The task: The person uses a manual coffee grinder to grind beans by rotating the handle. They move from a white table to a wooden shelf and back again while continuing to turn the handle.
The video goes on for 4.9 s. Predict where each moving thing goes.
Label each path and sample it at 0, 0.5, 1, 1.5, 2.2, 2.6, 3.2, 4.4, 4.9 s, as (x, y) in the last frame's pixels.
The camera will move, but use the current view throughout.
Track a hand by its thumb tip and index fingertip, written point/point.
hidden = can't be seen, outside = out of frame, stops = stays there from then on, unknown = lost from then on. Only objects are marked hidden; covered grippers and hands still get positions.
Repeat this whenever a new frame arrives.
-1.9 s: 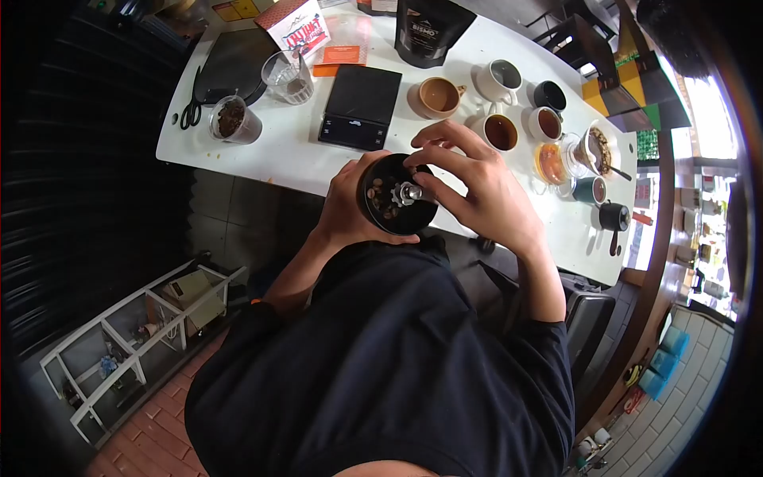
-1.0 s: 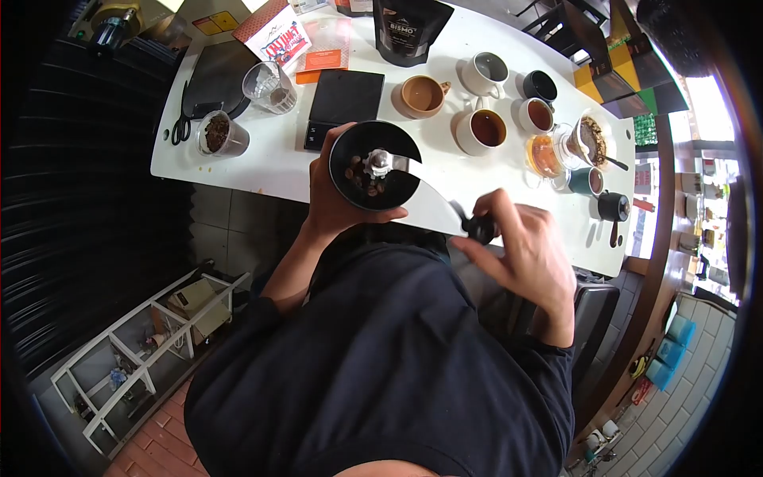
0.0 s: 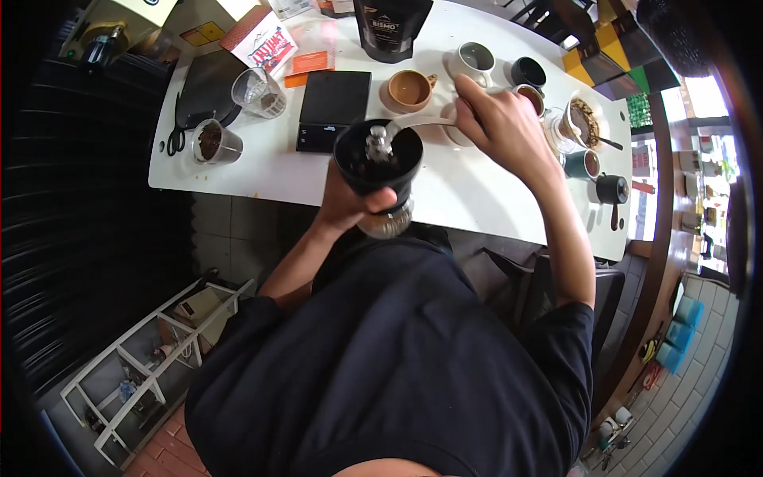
black manual coffee grinder with crank and glass jar: (380, 173) (429, 187) (394, 150) (448, 161) (444, 179) (423, 162) (422, 168) (410, 186) (412, 194)
left hand: (392, 199)/(382, 136) (444, 166)/(432, 118) (422, 199)/(387, 112) (444, 186)/(434, 133) (458, 229)/(441, 142) (448, 218)/(423, 130) (444, 224)/(421, 137) (406, 211)/(419, 149) (409, 202)/(426, 150)
right hand: (459, 106)/(466, 96) (310, 123)/(318, 100) (494, 134)/(496, 118) (369, 262)/(357, 221) (444, 45)/(449, 39) (492, 64)/(498, 60) (502, 66)/(503, 59) (514, 94)/(505, 80) (518, 114)/(523, 128)

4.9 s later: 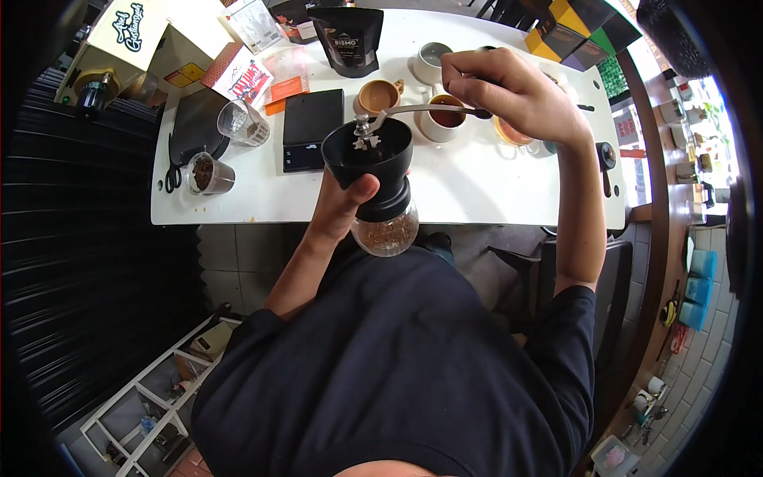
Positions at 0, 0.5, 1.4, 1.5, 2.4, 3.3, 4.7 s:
black manual coffee grinder with crank and glass jar: (376, 180) (415, 177) (444, 221) (431, 265) (416, 259) (434, 228) (378, 218)
left hand: (369, 184)/(390, 144) (415, 207)/(395, 174) (436, 276)/(416, 222) (435, 305)/(418, 223) (427, 301)/(415, 229) (430, 245)/(433, 223) (395, 247)/(378, 205)
right hand: (452, 85)/(466, 98) (350, 256)/(346, 231) (353, 265)/(341, 243) (351, 199)/(343, 183) (371, 185)/(371, 176) (390, 311)/(380, 286) (452, 225)/(451, 218)

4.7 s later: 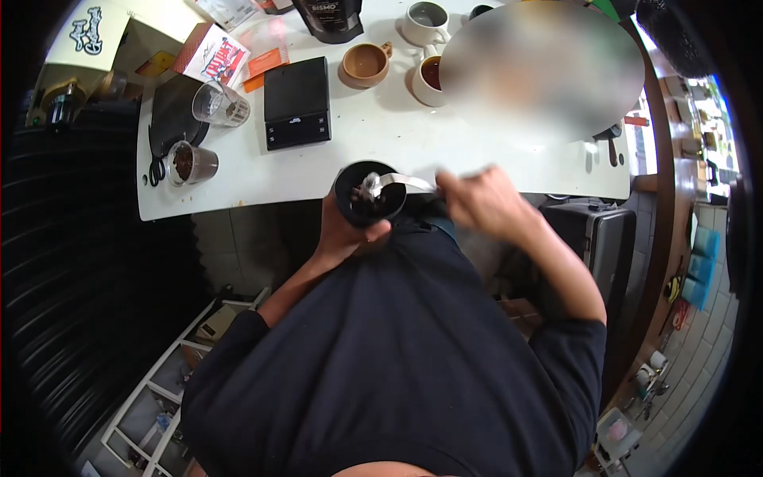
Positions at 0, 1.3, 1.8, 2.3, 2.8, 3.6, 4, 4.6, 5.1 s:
black manual coffee grinder with crank and glass jar: (371, 196) (403, 208) (408, 260) (418, 255) (423, 270) (409, 243) (410, 235) (411, 224) (454, 236)
left hand: (391, 227)/(370, 180) (421, 231)/(402, 190) (415, 255)/(403, 211) (407, 283)/(416, 236) (390, 309)/(428, 245) (403, 282)/(416, 222) (437, 286)/(446, 251) (414, 256)/(408, 195) (444, 286)/(454, 215)
right hand: (453, 200)/(451, 191) (398, 299)/(395, 275) (312, 260)/(313, 233) (313, 221)/(320, 208) (336, 209)/(337, 202) (479, 290)/(484, 282) (357, 288)/(356, 264) (479, 274)/(481, 268) (368, 178)/(359, 160)

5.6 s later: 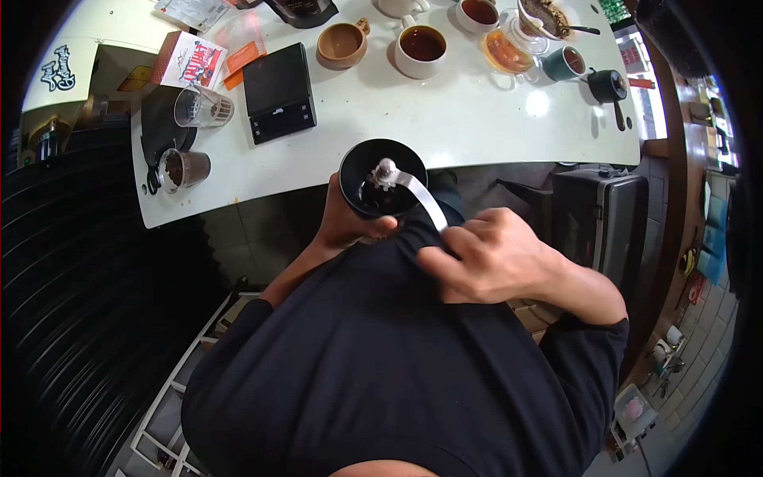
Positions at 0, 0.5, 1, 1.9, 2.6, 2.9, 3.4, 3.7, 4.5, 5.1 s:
black manual coffee grinder with crank and glass jar: (384, 182) (417, 218) (419, 216) (406, 198) (418, 226) (424, 219) (508, 205) (564, 179) (583, 221) (554, 236)
left hand: (398, 221)/(390, 170) (407, 212)/(395, 192) (404, 265)/(423, 188) (421, 226)/(411, 179) (423, 276)/(431, 211) (418, 246)/(435, 197) (503, 232)/(491, 173) (548, 275)/(545, 208) (577, 265)/(573, 197) (558, 282)/(549, 219)
right hand: (450, 273)/(449, 258) (292, 225)/(288, 194) (324, 133)/(329, 127) (401, 283)/(411, 274) (397, 121)/(396, 112) (481, 157)/(478, 154) (539, 293)/(555, 276) (518, 304)/(511, 276) (586, 126)/(582, 120) (556, 150)/(547, 143)

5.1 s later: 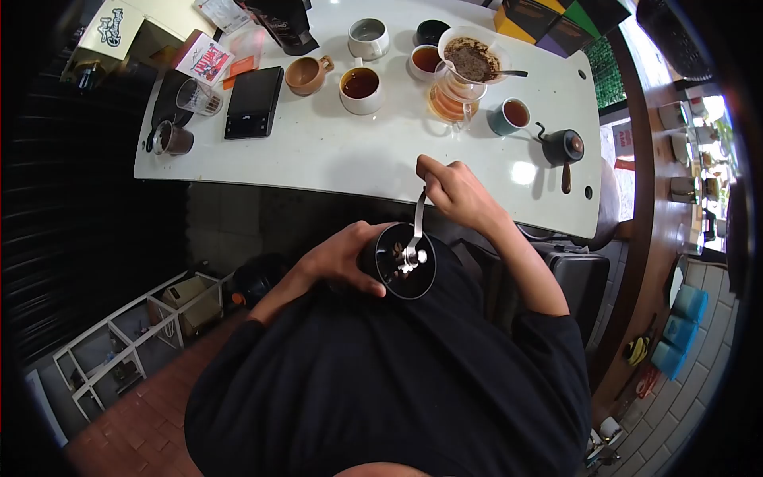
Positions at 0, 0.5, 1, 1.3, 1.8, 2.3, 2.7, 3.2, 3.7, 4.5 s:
black manual coffee grinder with crank and glass jar: (402, 261) (385, 301) (365, 289) (359, 276) (387, 192) (400, 208) (400, 202) (386, 207) (432, 199) (369, 218)
left hand: (383, 301)/(406, 247) (362, 349)/(416, 267) (345, 332)/(384, 251) (346, 321)/(367, 247) (320, 195)/(389, 152) (411, 241)/(401, 181) (420, 254)/(405, 189) (369, 219)/(393, 183) (387, 238)/(409, 186) (324, 225)/(374, 180)
right hand: (428, 182)/(423, 176) (307, 234)/(319, 208) (384, 190)/(351, 168) (443, 250)/(417, 226) (491, 141)/(483, 127) (485, 173)/(476, 160) (483, 161)/(476, 146) (475, 204)/(458, 179) (298, 299)/(292, 273) (457, 183)/(442, 168)

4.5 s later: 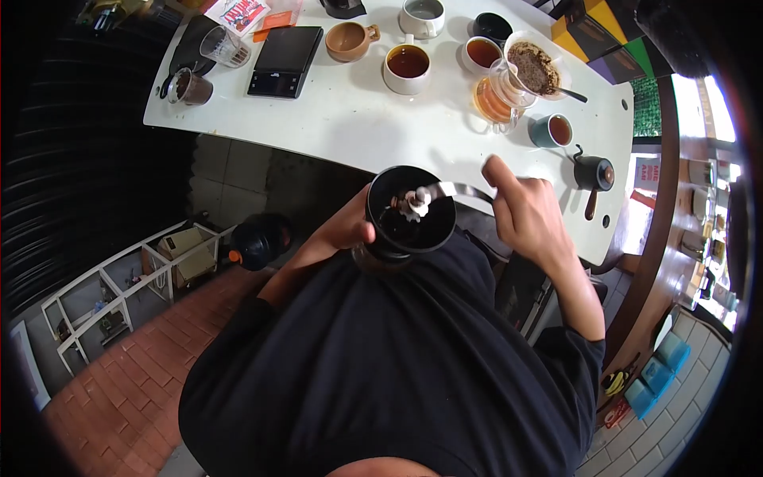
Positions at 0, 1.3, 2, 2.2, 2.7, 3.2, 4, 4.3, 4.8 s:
black manual coffee grinder with crank and glass jar: (407, 216) (379, 225) (428, 235) (408, 203) (407, 197) (402, 211) (383, 274) (365, 267) (381, 273)
left hand: (362, 220)/(414, 172) (399, 279)/(383, 208) (428, 259)/(425, 208) (423, 260)/(423, 208) (419, 268)/(425, 208) (406, 273)/(419, 206) (373, 311)/(405, 230) (323, 300)/(376, 226) (326, 316)/(401, 243)
right hand: (504, 198)/(492, 180) (478, 231)/(469, 216) (314, 347)/(302, 325) (286, 325)/(272, 288) (271, 321)/(249, 298) (277, 321)/(250, 285) (299, 187)/(301, 185) (389, 165)/(386, 167) (470, 273)/(461, 261)

